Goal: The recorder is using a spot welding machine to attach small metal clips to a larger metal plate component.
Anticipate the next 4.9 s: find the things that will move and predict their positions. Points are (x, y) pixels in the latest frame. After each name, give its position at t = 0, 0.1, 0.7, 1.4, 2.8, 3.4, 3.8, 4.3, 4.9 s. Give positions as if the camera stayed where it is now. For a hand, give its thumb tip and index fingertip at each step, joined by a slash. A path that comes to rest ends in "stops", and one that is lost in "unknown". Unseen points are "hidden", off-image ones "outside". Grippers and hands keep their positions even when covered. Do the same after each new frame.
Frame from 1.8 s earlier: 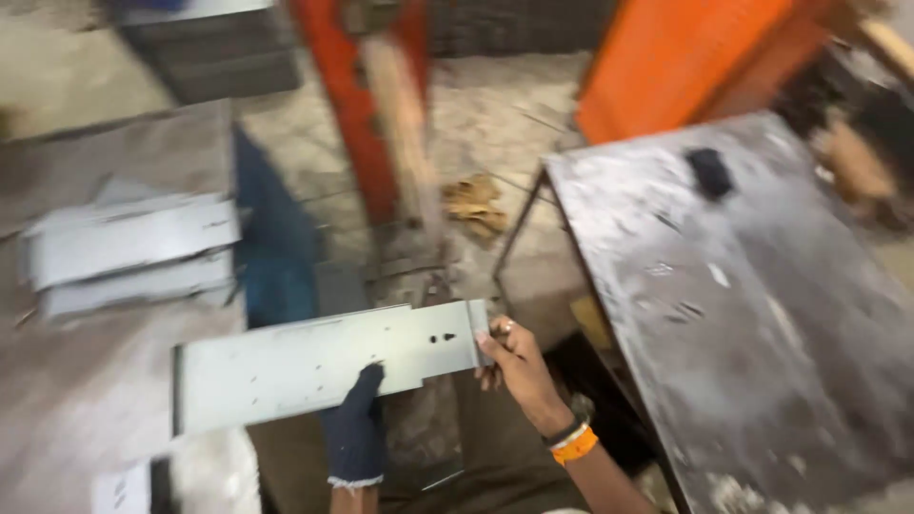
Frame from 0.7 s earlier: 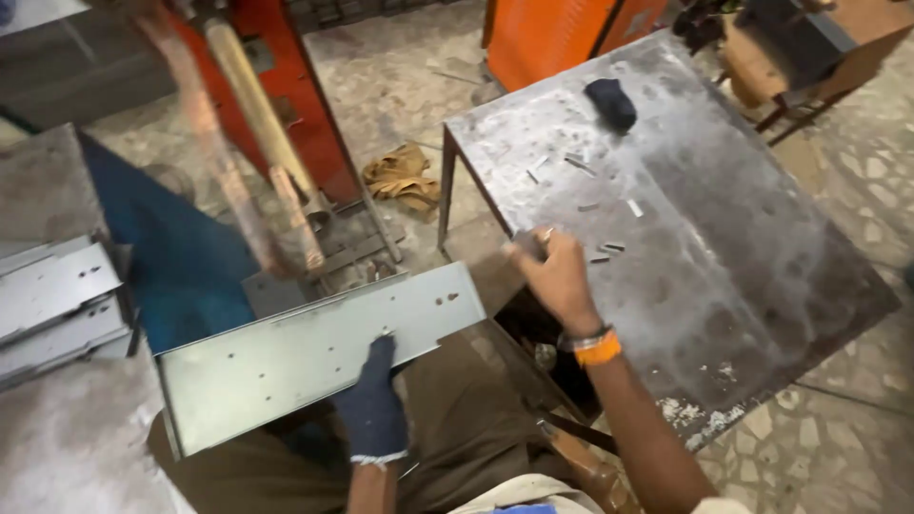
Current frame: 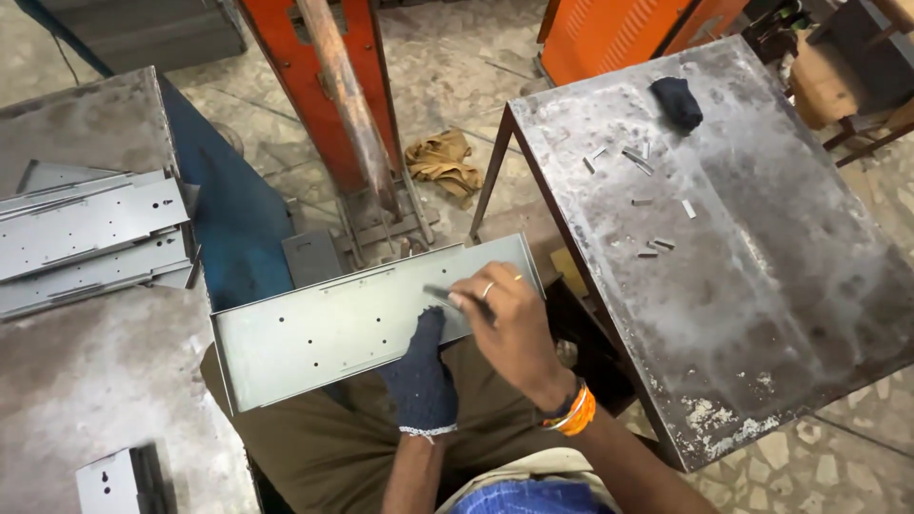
perforated metal plate: (374, 323) (371, 323) (342, 348) (269, 357) (276, 340) (254, 313) (269, 318) outside outside
flat metal strip tool: (446, 294) (443, 304) (518, 278) (445, 268) (437, 251) (435, 246) (442, 251) (296, 355) (258, 362)
left hand: (428, 347)/(437, 313) (427, 349)/(434, 311) (409, 374)/(409, 329) (376, 362)/(371, 326) (363, 341)/(361, 305) (354, 325)/(345, 276) (358, 326)/(357, 288) (264, 424)/(259, 413) (227, 436)/(228, 432)
right hand: (461, 295)/(461, 290) (453, 308)/(451, 299) (516, 264)/(531, 232) (438, 268)/(440, 240) (422, 245)/(427, 229) (420, 241)/(423, 226) (432, 256)/(430, 230) (315, 363)/(341, 358) (271, 376)/(286, 372)

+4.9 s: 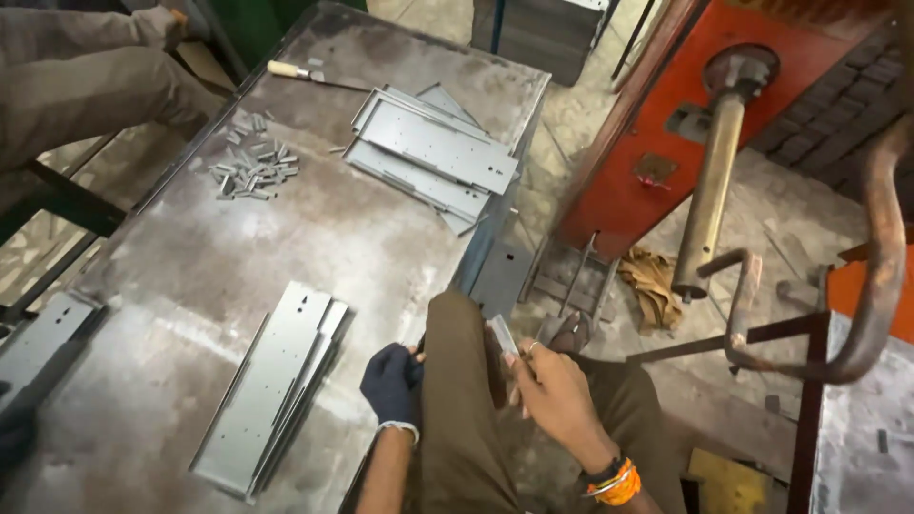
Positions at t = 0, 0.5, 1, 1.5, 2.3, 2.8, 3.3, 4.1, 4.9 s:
perforated metal plate: (436, 146) (446, 153) (430, 196) (440, 290) (520, 356) (562, 371) (609, 386) (582, 404) (567, 410)
flat metal strip tool: (504, 340) (521, 312) (556, 367) (619, 350) (710, 450) (825, 502) outside (781, 502) (729, 511)
small metal clip: outside outside outside outside outside outside outside (654, 467) (704, 485)
left hand: (402, 350)/(403, 347) (449, 170)/(445, 176) (421, 205)/(417, 204) (456, 325)/(468, 309) (553, 410)/(566, 397) unknown
right hand: (508, 360)/(511, 364) (529, 326)/(522, 338) (562, 381)/(559, 390) (625, 354)/(606, 366) (723, 456)/(703, 458) outside outside outside/(766, 490) outside/(728, 494)

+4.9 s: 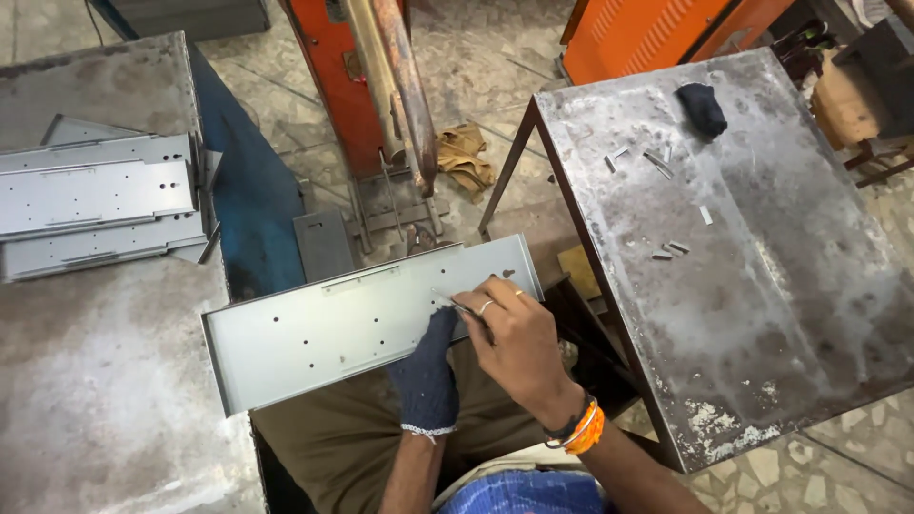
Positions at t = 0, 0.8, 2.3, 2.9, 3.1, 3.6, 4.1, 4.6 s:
perforated metal plate: (371, 324) (316, 342) (261, 304) (271, 296) (261, 275) (257, 255) (261, 284) (209, 478)
flat metal strip tool: (468, 307) (507, 268) (458, 229) (454, 224) (450, 202) (453, 210) (445, 239) (311, 385)
left hand: (435, 352)/(445, 315) (400, 361)/(404, 318) (365, 314)/(350, 279) (357, 307)/(349, 271) (352, 292)/(345, 252) (357, 269)/(349, 237) (341, 308)/(333, 267) (252, 416)/(231, 411)
right hand: (470, 314)/(459, 297) (500, 264)/(503, 242) (446, 217)/(452, 206) (440, 215)/(460, 233) (442, 203)/(458, 220) (443, 209)/(447, 188) (435, 234)/(447, 230) (333, 390)/(335, 381)

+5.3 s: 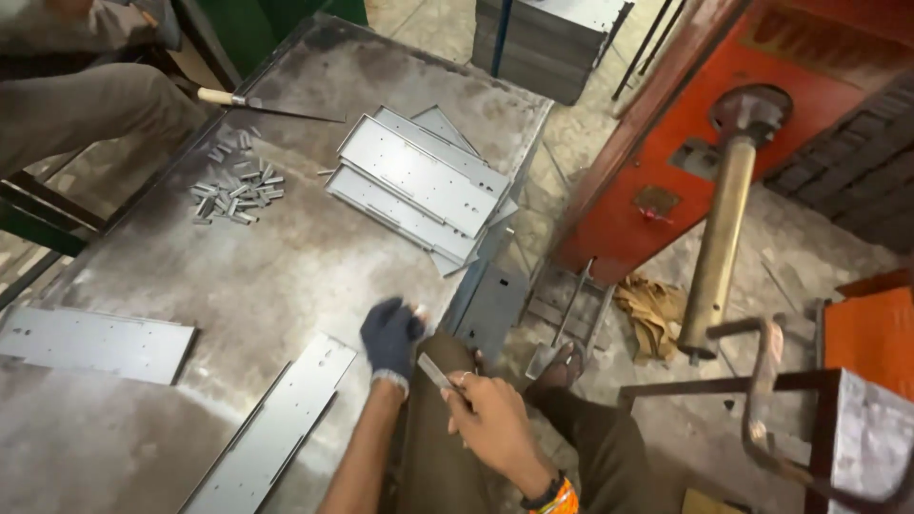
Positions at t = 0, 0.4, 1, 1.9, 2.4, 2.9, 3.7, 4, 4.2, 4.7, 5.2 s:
perforated metal plate: (417, 174) (424, 169) (401, 235) (536, 410) hidden hidden (630, 496) (636, 505) (637, 507) (626, 508) outside
flat metal strip tool: (437, 376) (498, 352) (511, 375) outside outside outside outside outside outside outside outside
left hand: (404, 307)/(402, 298) (435, 200)/(428, 216) (397, 259)/(397, 260) (546, 457)/(561, 443) unknown
right hand: (446, 391)/(444, 389) (507, 369)/(502, 368) (522, 393)/(514, 391) outside outside outside outside outside outside outside outside

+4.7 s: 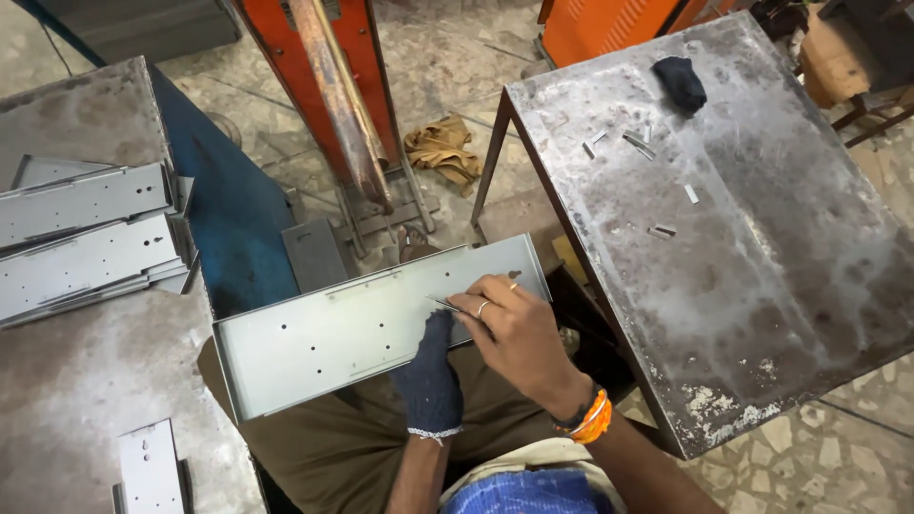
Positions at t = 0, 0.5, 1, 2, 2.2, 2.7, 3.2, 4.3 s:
perforated metal plate: (378, 327) (342, 352) (293, 352) (216, 316) (218, 312) (239, 306) (207, 280) outside
flat metal strip tool: (450, 306) (526, 275) (478, 255) (411, 225) (413, 230) (416, 221) (410, 217) (242, 435)
left hand: (434, 339)/(441, 313) (413, 360)/(414, 325) (381, 369)/(379, 328) (342, 323)/(336, 284) (345, 321)/(338, 285) (349, 314)/(348, 281) (333, 303)/(330, 264) (219, 467)/(212, 464)
right hand: (458, 318)/(452, 301) (509, 262)/(525, 242) (472, 254)/(472, 228) (398, 219)/(400, 200) (398, 222)/(401, 209) (403, 216)/(412, 209) (399, 222)/(398, 197) (261, 438)/(275, 428)

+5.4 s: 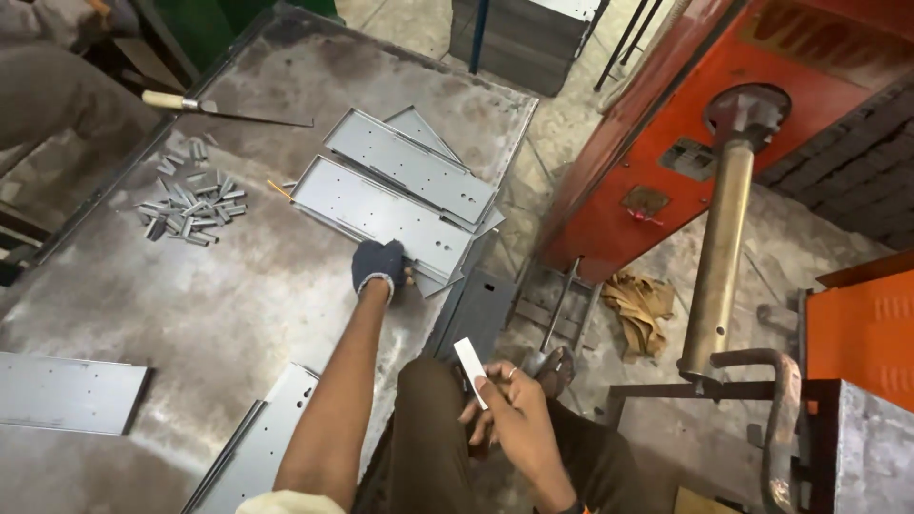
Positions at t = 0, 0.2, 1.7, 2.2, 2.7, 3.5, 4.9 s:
perforated metal plate: (381, 217) (381, 248) hidden outside outside outside outside
flat metal strip tool: (471, 370) (485, 369) outside outside outside outside outside
left hand: (397, 244)/(400, 262) (390, 269)/(392, 280) unknown
right hand: (482, 376)/(475, 377) (496, 381)/(488, 381) outside outside outside outside outside

